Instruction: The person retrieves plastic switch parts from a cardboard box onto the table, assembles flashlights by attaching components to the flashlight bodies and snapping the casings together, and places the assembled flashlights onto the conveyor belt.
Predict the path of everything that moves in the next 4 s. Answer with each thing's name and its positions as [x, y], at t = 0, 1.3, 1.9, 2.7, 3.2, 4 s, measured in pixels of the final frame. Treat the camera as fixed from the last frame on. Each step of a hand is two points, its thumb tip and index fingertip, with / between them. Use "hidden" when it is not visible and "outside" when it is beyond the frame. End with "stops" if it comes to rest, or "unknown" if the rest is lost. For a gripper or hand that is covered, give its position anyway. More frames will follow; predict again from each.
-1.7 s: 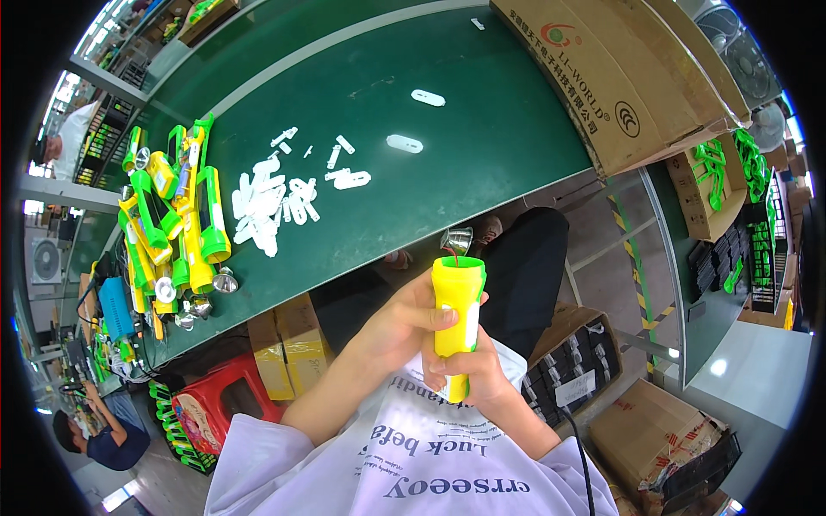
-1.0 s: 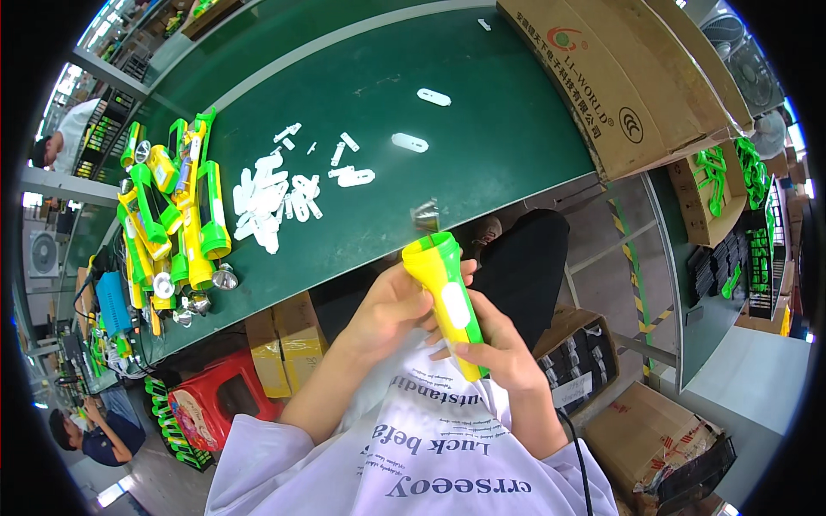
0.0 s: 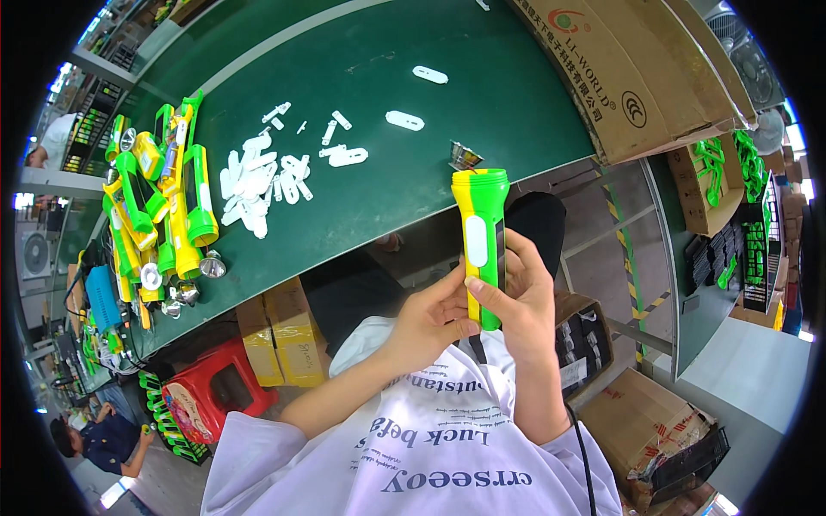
green and yellow flashlight: [481, 245] [521, 247] [400, 306] [257, 15] [214, 24] [200, 36]
left hand: [477, 329]/[472, 257] [476, 320]/[457, 303] [388, 323]/[380, 267] [251, 28]/[259, 50] [220, 24]/[214, 42] outside
right hand: [467, 282]/[488, 231] [493, 248]/[501, 236] [440, 323]/[427, 287] [492, 132]/[500, 136] [511, 149]/[519, 157] [483, 175]/[492, 175]

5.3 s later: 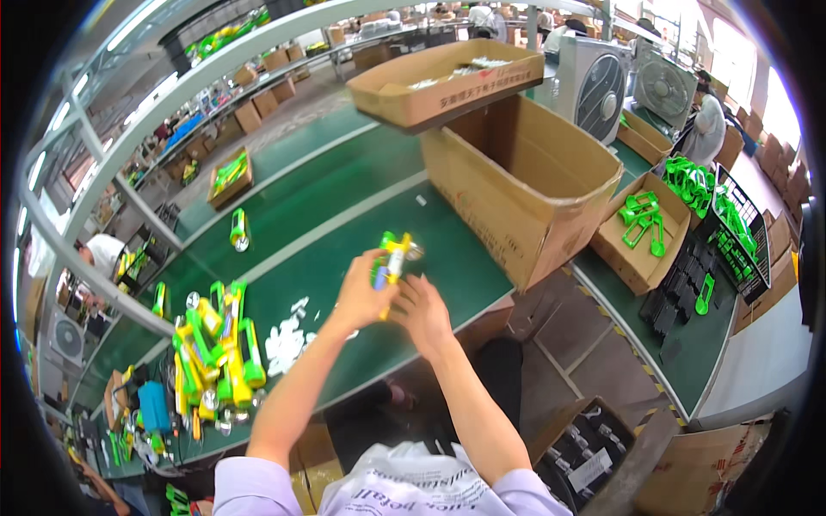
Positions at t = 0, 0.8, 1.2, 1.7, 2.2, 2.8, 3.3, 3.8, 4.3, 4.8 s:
green flashlight casing half: [383, 258] [376, 357] [375, 368] [397, 375] [401, 380] [404, 384] [412, 391] [436, 396] [452, 404] [466, 395]
yellow flashlight body with reflector: [396, 263] [398, 368] [409, 372] [414, 375] [415, 381] [418, 385] [428, 384] [443, 375] [444, 401] [459, 393]
left hand: [394, 288]/[382, 254] [360, 348]/[383, 343] [378, 370]/[375, 347] [401, 384]/[394, 357] [407, 394]/[396, 362] [411, 400]/[400, 365] [419, 410]/[412, 379] [433, 414]/[426, 393] [307, 336]/[304, 330] [217, 458]/[265, 476]
right hand: [422, 278]/[405, 275] [413, 346]/[390, 343] [408, 355]/[404, 350] [412, 361]/[404, 354] [415, 368]/[409, 356] [414, 372]/[409, 362] [416, 410]/[424, 366] [428, 416]/[448, 378] [438, 427]/[450, 393] [445, 414]/[460, 376]

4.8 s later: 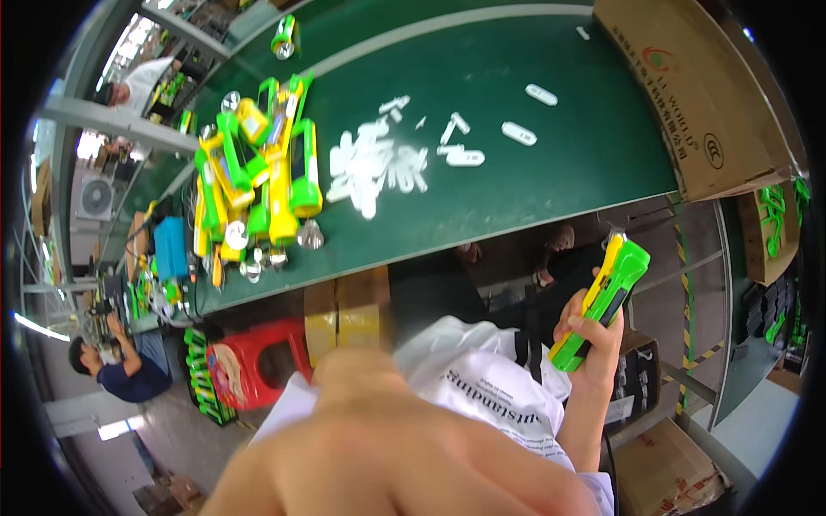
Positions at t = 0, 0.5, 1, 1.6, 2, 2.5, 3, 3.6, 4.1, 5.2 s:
green flashlight casing half: [603, 303] [591, 314] [589, 313] [584, 316] [582, 313] [587, 314] [579, 316] [576, 315] [581, 317] [581, 319]
yellow flashlight body with reflector: [590, 294] [580, 302] [575, 304] [571, 306] [567, 304] [573, 306] [566, 308] [562, 307] [568, 307] [567, 311]
left hand: outside outside [354, 162]/[354, 155] [411, 168]/[404, 159] [399, 133]/[394, 124] [340, 157]/[336, 147] [395, 175]/[374, 169] [368, 183]/[359, 168] [371, 165]/[374, 148] [452, 220]/[473, 207]
right hand: [574, 321]/[593, 271] [559, 333]/[580, 275] [556, 338]/[576, 278] [554, 342]/[575, 280] [551, 336]/[571, 281] [558, 336]/[577, 284] [551, 338]/[569, 286] [547, 335]/[565, 287] [551, 338]/[569, 291] [547, 344]/[568, 292]

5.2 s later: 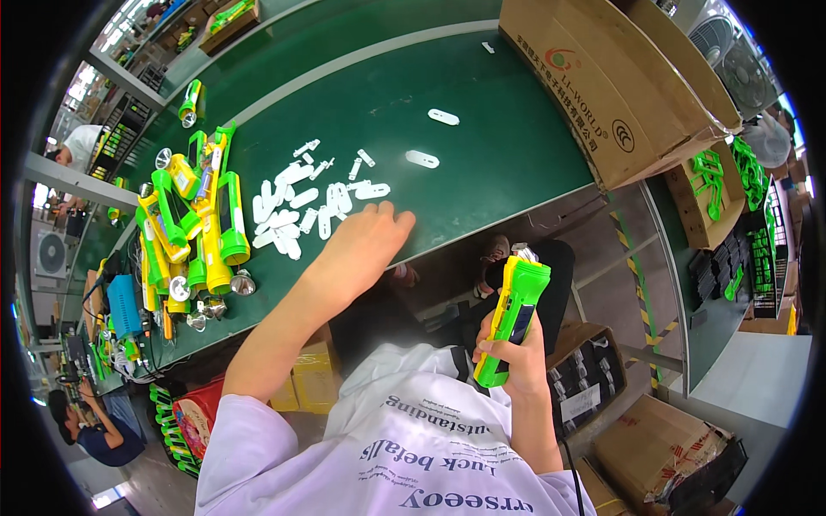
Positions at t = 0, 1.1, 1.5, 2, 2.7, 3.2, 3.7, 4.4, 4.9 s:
green flashlight casing half: [515, 320] [508, 327] [508, 326] [508, 329] [506, 328] [492, 335] [496, 335] [494, 335] [500, 332]
yellow flashlight body with reflector: [499, 313] [491, 313] [493, 316] [494, 317] [490, 318] [479, 314] [476, 330] [480, 322] [482, 334]
white oval plastic cover: hidden [485, 315] [493, 312] [492, 316] [491, 334] [487, 340] [483, 345] [497, 316] [501, 326]
left hand: [376, 242]/[394, 227] [481, 330]/[484, 298] [484, 327]/[491, 304] [496, 318]/[493, 305] [498, 330]/[482, 323] [509, 335]/[481, 308] [493, 331]/[484, 312] [489, 316]/[489, 280] [483, 313]/[490, 303]
right hand: [483, 348]/[499, 296] [472, 352]/[497, 299] [472, 344]/[497, 301] [474, 345]/[497, 301] [469, 350]/[481, 320] [448, 355]/[471, 319] [453, 364]/[459, 335] [470, 348]/[450, 331] [487, 358]/[461, 336]

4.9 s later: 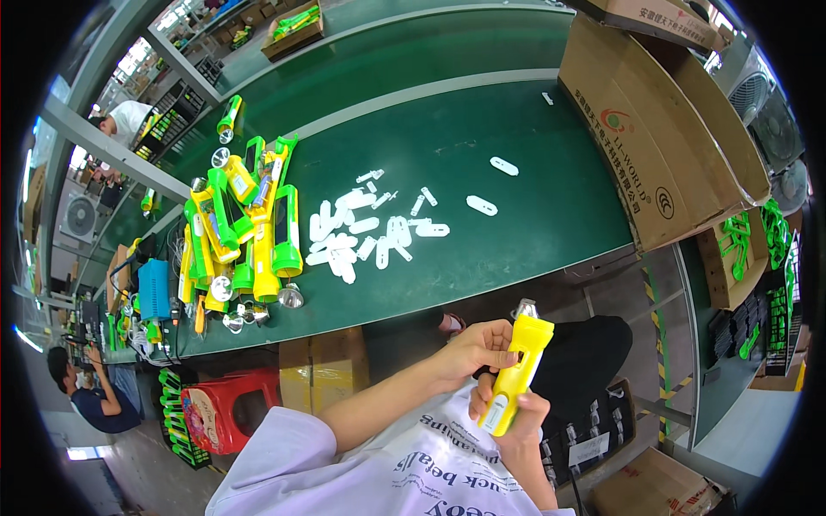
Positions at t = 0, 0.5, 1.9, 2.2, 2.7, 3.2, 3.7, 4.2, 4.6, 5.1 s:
green flashlight casing half: [532, 374] [567, 347] [559, 341] [558, 340] [553, 340] [547, 340] [536, 397] [530, 386] stops
yellow flashlight body with reflector: [515, 374] [542, 375] [535, 387] [534, 389] [530, 388] [523, 389] [523, 387] [514, 383] stops
white oval plastic cover: [533, 369] hidden [549, 389] [548, 389] [545, 389] [538, 389] [536, 387] [525, 384] stops
small white plastic switch: hidden hidden [536, 382] [535, 378] [528, 377] [522, 378] [521, 374] hidden hidden hidden
left hand: [519, 356]/[525, 347] [368, 178]/[367, 174] [527, 375]/[535, 374] [523, 374]/[531, 372] [524, 373]/[539, 354] [520, 378]/[536, 357] [528, 371]/[538, 354] [522, 366]/[535, 358] [516, 372]/[533, 357] [522, 367]/[533, 360]
right hand: [518, 397]/[496, 374] [532, 402]/[520, 375] [523, 419]/[507, 394] [522, 418]/[508, 393] [524, 421]/[502, 394] [514, 416]/[496, 403] [504, 412]/[494, 389] [489, 402]/[487, 390] [488, 407]/[486, 398] [485, 406]/[482, 398]

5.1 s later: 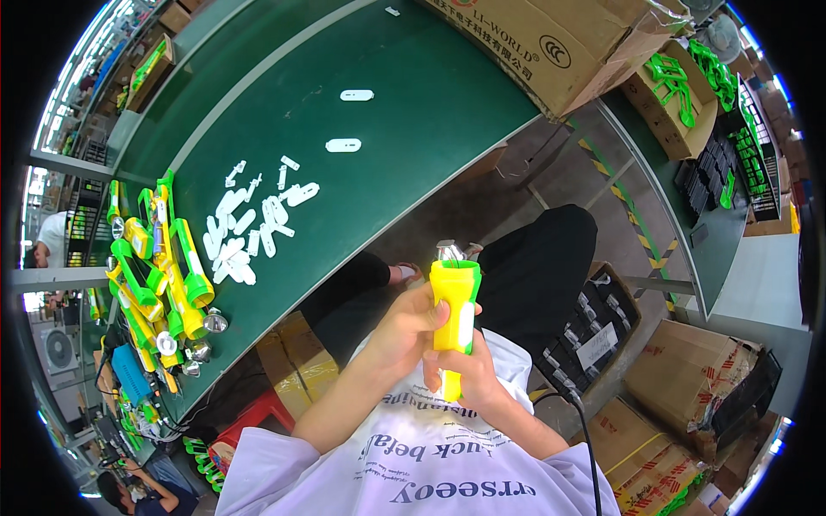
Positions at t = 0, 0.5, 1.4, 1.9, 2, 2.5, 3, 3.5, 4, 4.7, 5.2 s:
green flashlight casing half: [474, 322] [469, 328] [468, 324] [469, 319] [453, 317] [383, 317] [196, 76] [188, 68] [196, 48] [196, 48] [181, 60]
yellow flashlight body with reflector: [452, 326] [448, 333] [445, 330] [447, 324] [432, 322] [376, 344] [202, 77] [191, 73] [200, 46] [200, 46] [182, 67]
white oval plastic cover: [466, 324] [462, 331] [459, 326] [460, 319] [442, 324] [390, 337] [214, 85] hidden hidden hidden hidden
left hand: [445, 302]/[466, 287] [440, 321]/[461, 292] [433, 314]/[458, 288] [430, 304]/[444, 283] [405, 308]/[400, 280] [369, 356]/[356, 306] [220, 98]/[204, 113] [193, 70]/[189, 91] [273, 11]/[262, 20] outside [211, 74]/[201, 77]
right hand: [432, 358]/[429, 348] [431, 369]/[427, 351] [429, 362]/[427, 352] [428, 358]/[427, 342] [421, 358]/[425, 336] [406, 339]/[395, 287] [428, 116]/[439, 114] [442, 130]/[451, 132] [439, 128]/[448, 126] [453, 121]/[464, 120] [455, 120]/[465, 118]

